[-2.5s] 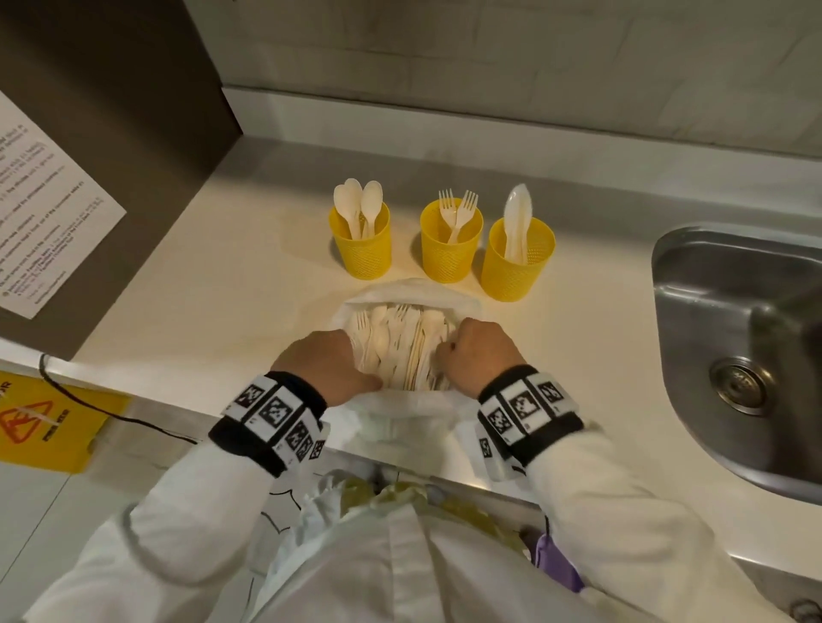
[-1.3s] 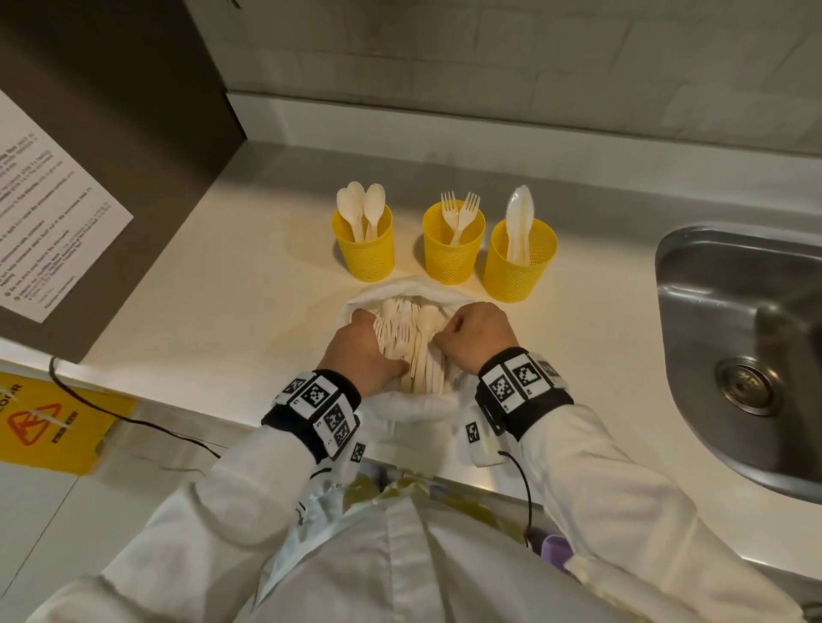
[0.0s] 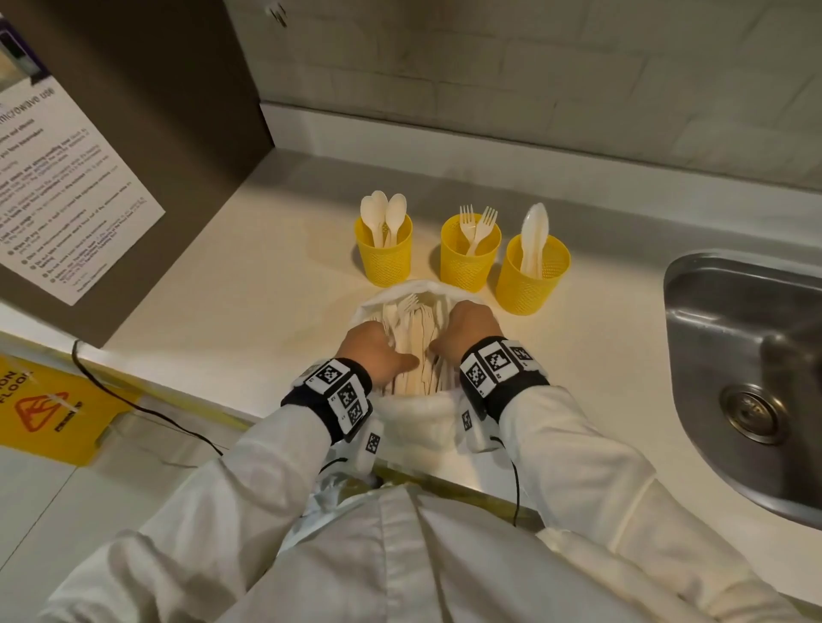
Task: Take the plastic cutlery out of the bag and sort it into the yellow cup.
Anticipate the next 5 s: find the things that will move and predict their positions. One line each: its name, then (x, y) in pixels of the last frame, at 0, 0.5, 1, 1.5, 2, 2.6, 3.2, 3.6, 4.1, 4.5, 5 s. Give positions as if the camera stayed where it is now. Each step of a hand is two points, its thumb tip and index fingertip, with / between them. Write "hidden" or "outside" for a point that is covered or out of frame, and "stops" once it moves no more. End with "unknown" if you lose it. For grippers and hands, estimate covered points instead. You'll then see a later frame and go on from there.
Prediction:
bundle of mixed white plastic cutlery: (411, 334) (410, 331) (409, 329) (414, 323) (421, 314) (420, 308) (421, 312) (421, 314) (394, 281) (413, 273) (403, 258)
left hand: (418, 358)/(395, 356) (408, 348)/(397, 355) (416, 360)/(394, 341) (418, 351)/(400, 330) (422, 339)/(410, 325) (441, 344)/(437, 301) (441, 342)/(432, 311) (449, 351)/(421, 305) (421, 304)/(407, 268) (449, 291)/(430, 261) (441, 285)/(432, 267)
right hand: (433, 347)/(450, 337) (430, 350)/(449, 341) (428, 342)/(452, 305) (438, 336)/(457, 304) (439, 330)/(460, 297) (435, 323)/(419, 307) (409, 288)/(430, 280) (418, 309)/(424, 288) (392, 353)/(402, 329) (396, 350)/(398, 338) (415, 335)/(412, 327)

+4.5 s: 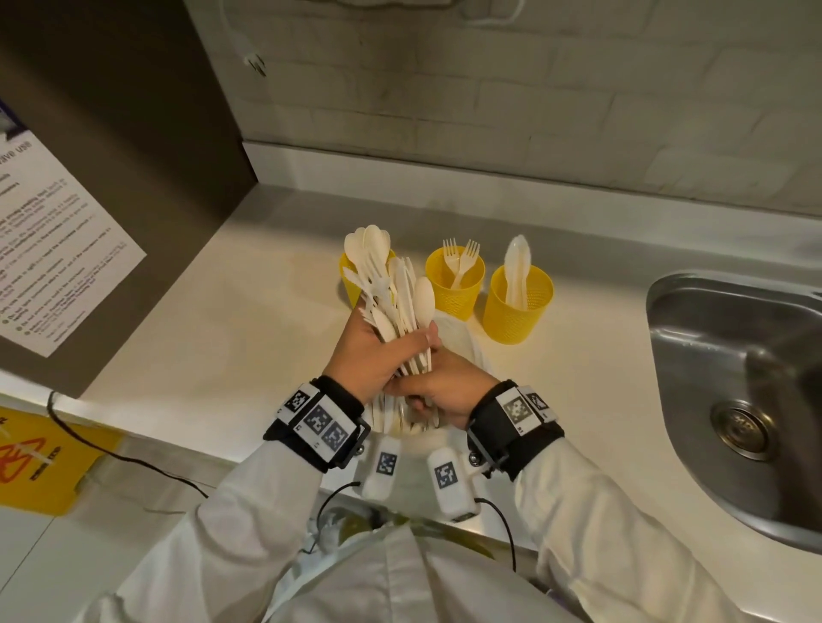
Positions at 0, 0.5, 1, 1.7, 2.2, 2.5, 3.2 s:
bundle of mixed white plastic cutlery: (398, 315) (388, 301) (394, 293) (408, 310) (428, 315) (420, 294) (374, 260)
left hand: (435, 331)/(415, 300) (426, 325)/(417, 306) (437, 316)/(427, 291) (449, 339)/(432, 308) (465, 338)/(463, 317) (451, 315)/(455, 320) (403, 287)/(395, 308)
right hand: (385, 391)/(386, 378) (403, 376)/(400, 366) (430, 346)/(405, 334) (427, 316)/(398, 315) (453, 304)/(417, 301) (443, 311)/(414, 303) (421, 214)/(410, 218)

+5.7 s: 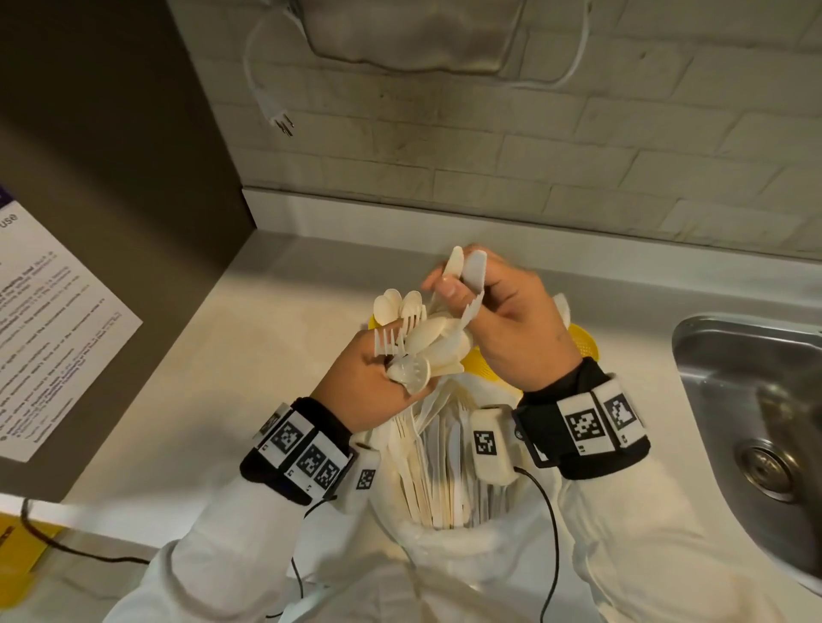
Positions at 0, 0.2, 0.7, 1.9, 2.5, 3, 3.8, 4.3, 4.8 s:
bundle of mixed white plastic cutlery: (419, 352) (422, 352) (408, 347) (409, 341) (413, 345) (414, 344) (417, 339) (421, 335) (431, 312)
bunch of white plastic knives: (462, 285) (511, 256) (568, 279) hidden (499, 345) (516, 325) (553, 281) (578, 287) (536, 310)
left hand: (430, 377)/(413, 330) (444, 379)/(437, 347) (441, 385)/(429, 393) (449, 379)/(457, 366) (452, 377)/(456, 378) (457, 376)/(457, 375) (452, 374)/(450, 379) (449, 373)/(444, 387) (448, 336)/(437, 297)
right hand: (445, 274)/(425, 279) (518, 229)/(488, 242) (451, 257)/(436, 250) (454, 280)/(442, 255) (459, 330)/(435, 333) (455, 326)/(449, 332) (467, 274)/(473, 282) (587, 226)/(547, 241) (460, 295)/(472, 314)

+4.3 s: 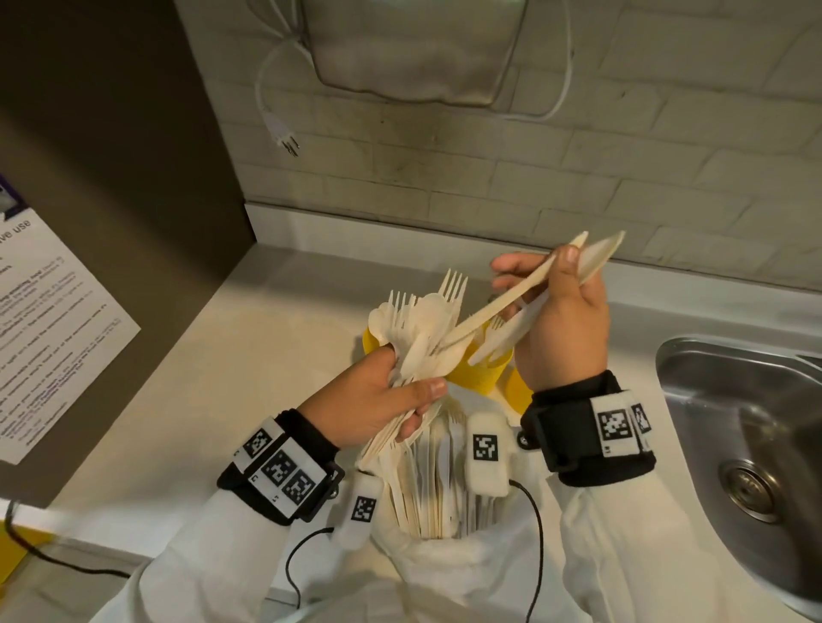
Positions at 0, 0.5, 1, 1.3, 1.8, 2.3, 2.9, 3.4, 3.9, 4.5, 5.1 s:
bundle of mixed white plastic cutlery: (414, 344) (423, 323) (422, 327) (396, 320) (399, 333) (398, 330) (409, 320) (404, 313) (411, 312) (406, 311) (405, 324)
bunch of white plastic knives: (546, 293) (500, 300) (556, 274) (582, 297) (549, 300) (568, 292) (568, 331) (568, 320) stops
left hand: (439, 381)/(434, 395) (439, 346)/(429, 310) (437, 350)/(419, 326) (427, 342)/(430, 356) (436, 349)/(449, 341) (436, 347)/(438, 349) (447, 344)/(437, 367) (453, 326)/(440, 354) (452, 333)/(448, 310) (444, 325)/(441, 328) (435, 335)/(446, 338)
right hand: (568, 247)/(531, 259) (451, 307)/(461, 325) (510, 265)/(487, 294) (601, 258)/(571, 264) (456, 282)/(460, 340) (497, 283)/(497, 328) (537, 328)/(555, 351) (509, 309)/(502, 336) (448, 317)/(402, 325) (440, 326)/(401, 333) (472, 328)/(451, 323)

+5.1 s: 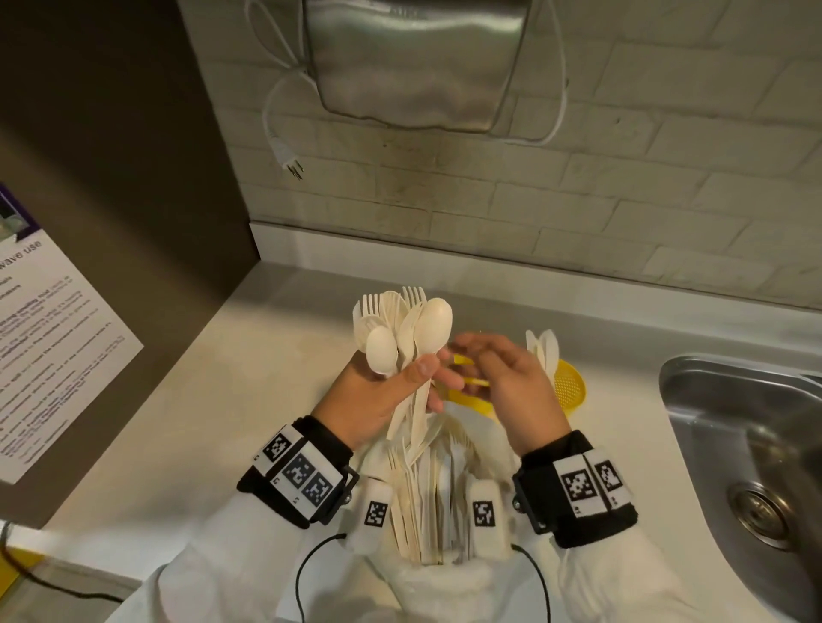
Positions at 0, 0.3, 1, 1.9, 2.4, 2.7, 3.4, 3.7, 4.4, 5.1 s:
bundle of mixed white plastic cutlery: (405, 344) (417, 355) (411, 352) (410, 352) (407, 352) (410, 353) (412, 356) (406, 358) (414, 364) (416, 364)
bunch of white plastic forks: hidden hidden (458, 298) (527, 277) (476, 326) (494, 312) (557, 312) (478, 330) (489, 323) (533, 318)
left hand: (435, 356)/(446, 358) (447, 371)/(461, 376) (434, 366)/(449, 379) (440, 371)/(454, 372) (443, 376)/(451, 389) (442, 380)/(453, 386) (442, 380)/(453, 386) (447, 385)/(458, 398) (450, 389)/(449, 420) (443, 387)/(444, 411)
right hand: (472, 348)/(451, 343) (470, 301)/(451, 311) (474, 277)/(466, 293) (526, 294)/(498, 283) (443, 333)/(446, 325) (462, 311)/(457, 311) (572, 252)/(545, 270) (436, 338)/(431, 335) (436, 337)/(452, 349) (557, 266)/(539, 265)

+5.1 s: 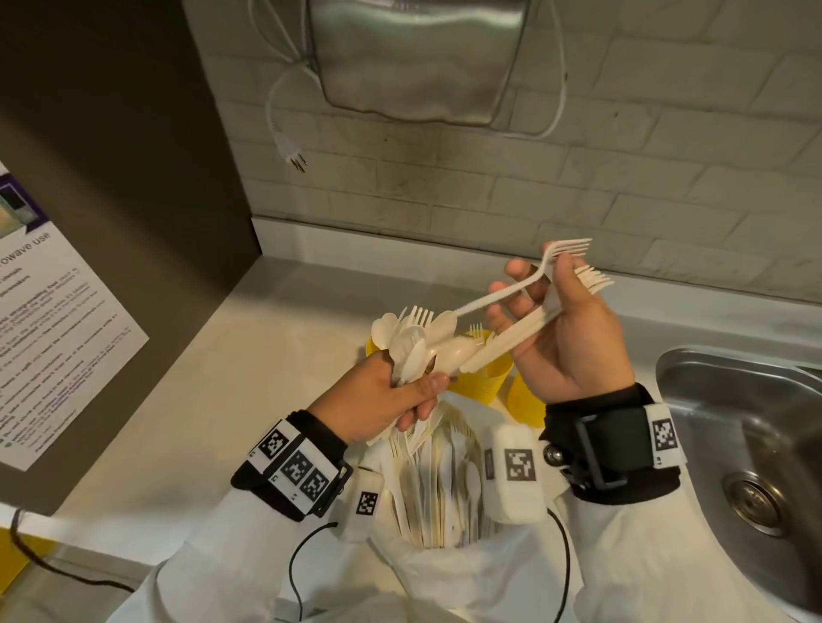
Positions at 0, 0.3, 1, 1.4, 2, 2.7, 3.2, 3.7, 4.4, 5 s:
bundle of mixed white plastic cutlery: (419, 352) (421, 353) (406, 343) (408, 343) (414, 344) (423, 353) (419, 365) (425, 365) (433, 378) (435, 375)
bunch of white plastic forks: (533, 306) (539, 299) (444, 325) (460, 322) (504, 307) (589, 290) (489, 326) (510, 310) (512, 301) (584, 282)
left hand: (445, 374)/(447, 397) (445, 373)/(435, 400) (415, 368)/(419, 380) (410, 377)/(411, 388) (432, 361)/(431, 359) (450, 377)/(439, 377) (449, 413)/(439, 389) (454, 398)/(438, 389) (460, 419)/(446, 408) (464, 422)/(437, 412)
right hand: (556, 255)/(539, 254) (578, 238)/(512, 267) (420, 342)/(424, 338) (433, 328)/(435, 331) (469, 300)/(459, 316) (538, 261)/(551, 292) (443, 325)/(435, 321) (457, 320)/(453, 324) (459, 306)/(472, 322) (530, 258)/(531, 275)

